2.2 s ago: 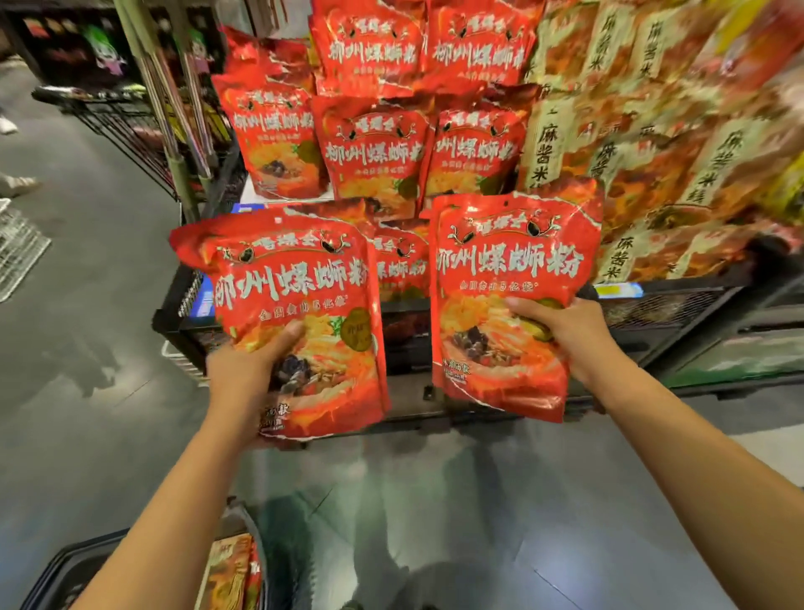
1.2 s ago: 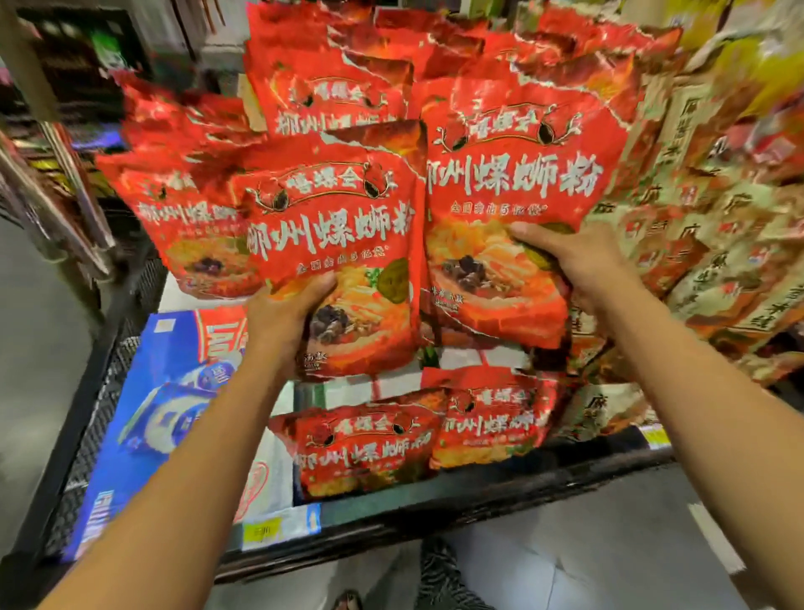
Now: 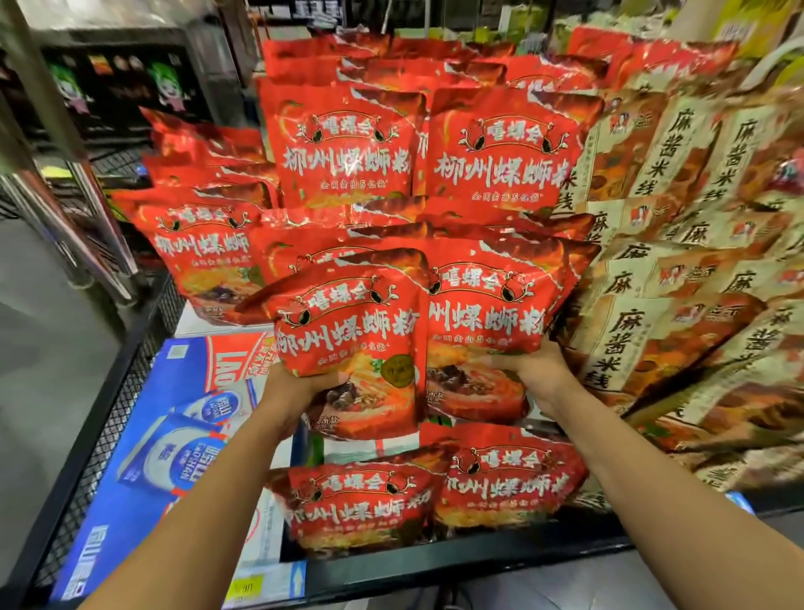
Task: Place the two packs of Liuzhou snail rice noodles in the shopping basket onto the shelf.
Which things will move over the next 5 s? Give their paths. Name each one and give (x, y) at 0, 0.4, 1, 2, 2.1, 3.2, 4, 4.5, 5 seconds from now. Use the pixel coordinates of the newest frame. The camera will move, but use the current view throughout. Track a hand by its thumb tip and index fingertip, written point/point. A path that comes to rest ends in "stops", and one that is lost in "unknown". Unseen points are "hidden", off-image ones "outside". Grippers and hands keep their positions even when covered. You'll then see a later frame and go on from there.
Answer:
red Liuzhou snail noodle pack: (352, 346) (361, 345) (354, 374) (341, 378) stops
red Liuzhou snail noodle pack: (486, 327) (491, 329) (504, 350) (481, 365) stops
left hand: (346, 381)/(328, 358) (354, 368)/(326, 356) (341, 392)/(308, 367) outside outside outside outside outside outside
right hand: (473, 364)/(492, 339) (481, 361)/(513, 354) (479, 367)/(542, 381) outside outside outside unknown

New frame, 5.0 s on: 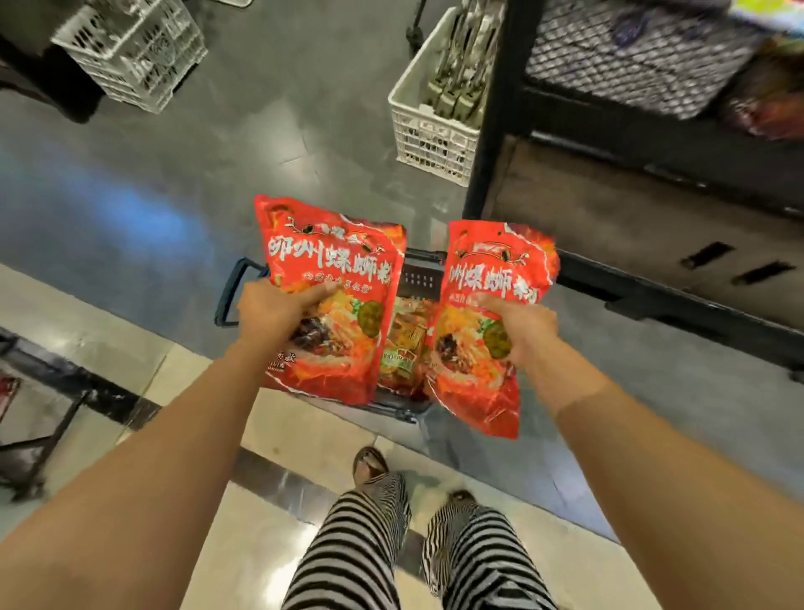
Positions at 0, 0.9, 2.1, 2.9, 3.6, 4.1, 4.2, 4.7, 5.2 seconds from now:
red Liuzhou snail noodle pack: (329, 304) outside outside outside outside stops
red Liuzhou snail noodle pack: (484, 325) outside outside outside outside outside outside outside outside
left hand: (337, 278)/(311, 291) outside outside outside outside outside outside outside (430, 147)/(359, 128)
right hand: (466, 291)/(497, 301) outside outside outside outside outside outside outside (465, 140)/(489, 103)

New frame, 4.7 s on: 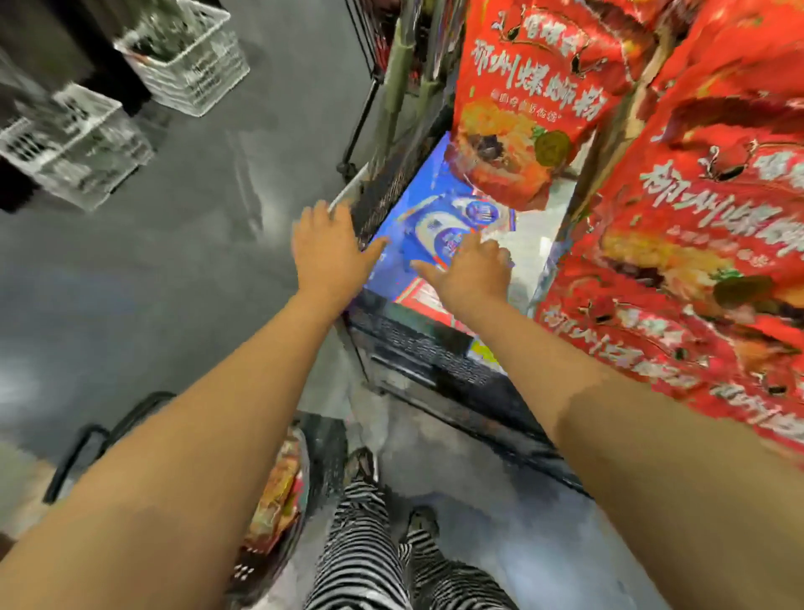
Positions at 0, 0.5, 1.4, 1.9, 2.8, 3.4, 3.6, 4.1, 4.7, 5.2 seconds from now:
red Liuzhou snail noodle pack: hidden (156, 508) (156, 508) (201, 480) (124, 496) outside outside outside outside (451, 413)
red Liuzhou snail noodle pack: hidden (301, 479) (301, 479) (298, 486) (265, 508) outside outside outside outside outside
left hand: (385, 239)/(337, 210) (197, 454)/(138, 422) (145, 534)/(116, 504) (204, 474)/(174, 460) (145, 494)/(129, 496) outside outside outside outside/(356, 526) (434, 334)/(403, 307)
right hand: (415, 261)/(470, 242) (220, 463)/(266, 405) (205, 531)/(260, 514) (278, 474)/(295, 490) (244, 500)/(267, 506) outside outside outside outside outside

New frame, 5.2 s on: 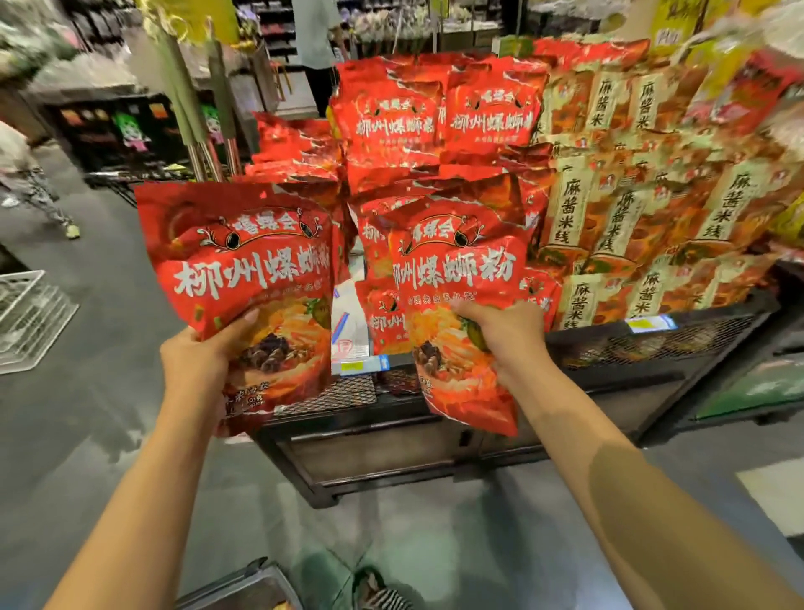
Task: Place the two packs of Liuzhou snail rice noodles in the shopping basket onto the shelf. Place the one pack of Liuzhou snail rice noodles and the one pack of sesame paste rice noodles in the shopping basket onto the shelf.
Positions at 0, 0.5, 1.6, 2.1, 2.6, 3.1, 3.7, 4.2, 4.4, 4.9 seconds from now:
red Liuzhou snail noodle pack: (251, 299) (248, 241) (291, 241) (276, 246) (282, 201) (282, 201) (282, 201) (282, 201) (282, 201) hidden
red Liuzhou snail noodle pack: (461, 308) (380, 249) (364, 262) (352, 271) (307, 270) (318, 275) stops
left hand: (261, 312)/(245, 311) (245, 247)/(239, 243) (289, 262)/(284, 256) (257, 240)/(249, 244) (275, 275)/(270, 262) (279, 283)/(269, 272) (277, 277)/(262, 271) (269, 288)/(243, 283) (267, 316)/(237, 323) (273, 435)/(230, 414)
right hand: (446, 302)/(467, 298) (347, 235)/(364, 228) (333, 246)/(345, 235) (322, 257)/(331, 252) (296, 263)/(303, 257) (307, 277)/(343, 261) (304, 280)/(340, 271) (291, 289)/(336, 297) (295, 322)/(333, 298) (280, 446)/(305, 395)

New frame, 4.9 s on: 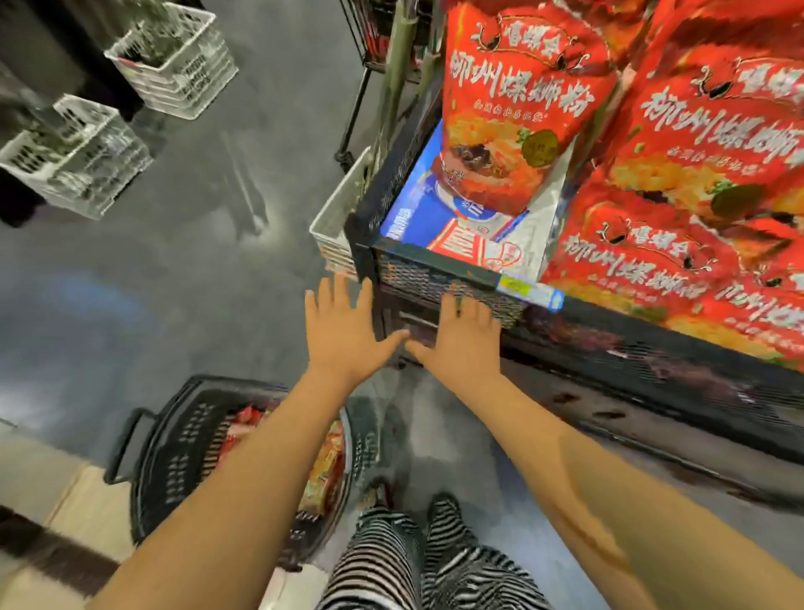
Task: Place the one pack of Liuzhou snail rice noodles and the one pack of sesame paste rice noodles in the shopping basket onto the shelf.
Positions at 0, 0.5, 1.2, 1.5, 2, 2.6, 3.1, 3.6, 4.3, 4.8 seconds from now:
red Liuzhou snail noodle pack: (241, 430) (241, 430) (241, 430) (253, 457) (251, 459) (170, 448) (177, 455) (376, 465) (500, 184) (514, 108)
tan and orange sesame paste noodle pack: (324, 468) (324, 468) (324, 468) (322, 458) (317, 458) (307, 484) (395, 581) outside (640, 368) (625, 277)
left hand: (405, 329)/(364, 277) (217, 460)/(188, 413) (243, 470)/(216, 446) (257, 457)/(228, 444) (252, 463)/(240, 461) (169, 461)/(156, 458) (164, 474)/(137, 472) (368, 490)/(351, 460) (498, 220)/(462, 199) (505, 141)/(489, 126)
right hand: (405, 341)/(449, 295) (263, 462)/(315, 430) (277, 477)/(327, 472) (295, 461)/(334, 465) (283, 467)/(314, 468) (230, 506)/(268, 502) outside outside (643, 380)/(653, 374) (625, 261)/(625, 255)

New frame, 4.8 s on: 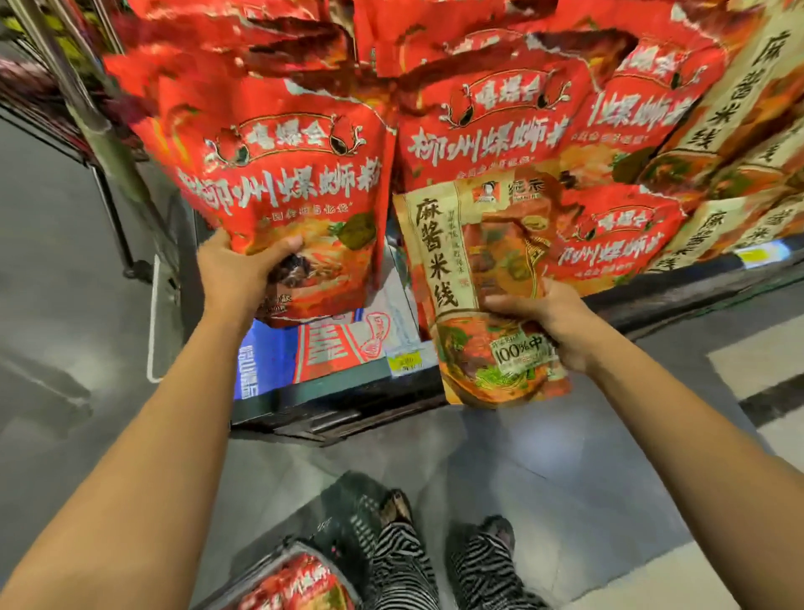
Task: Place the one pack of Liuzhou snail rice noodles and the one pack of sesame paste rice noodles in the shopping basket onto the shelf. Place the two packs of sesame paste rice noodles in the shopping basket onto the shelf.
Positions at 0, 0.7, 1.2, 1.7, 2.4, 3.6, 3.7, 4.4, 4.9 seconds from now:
red Liuzhou snail noodle pack: (286, 201) (261, 224) (315, 240) stops
tan and orange sesame paste noodle pack: (487, 289) (522, 282) (780, 310) outside outside outside outside outside hidden
left hand: (302, 239)/(273, 227) (289, 250)/(184, 260) (491, 212)/(390, 227) outside/(768, 123) outside outside outside (759, 276)/(682, 262) outside
right hand: (489, 308)/(482, 291) (523, 301)/(510, 278) (778, 328)/(722, 295) outside outside outside outside (797, 275)/(797, 225) outside/(567, 523)

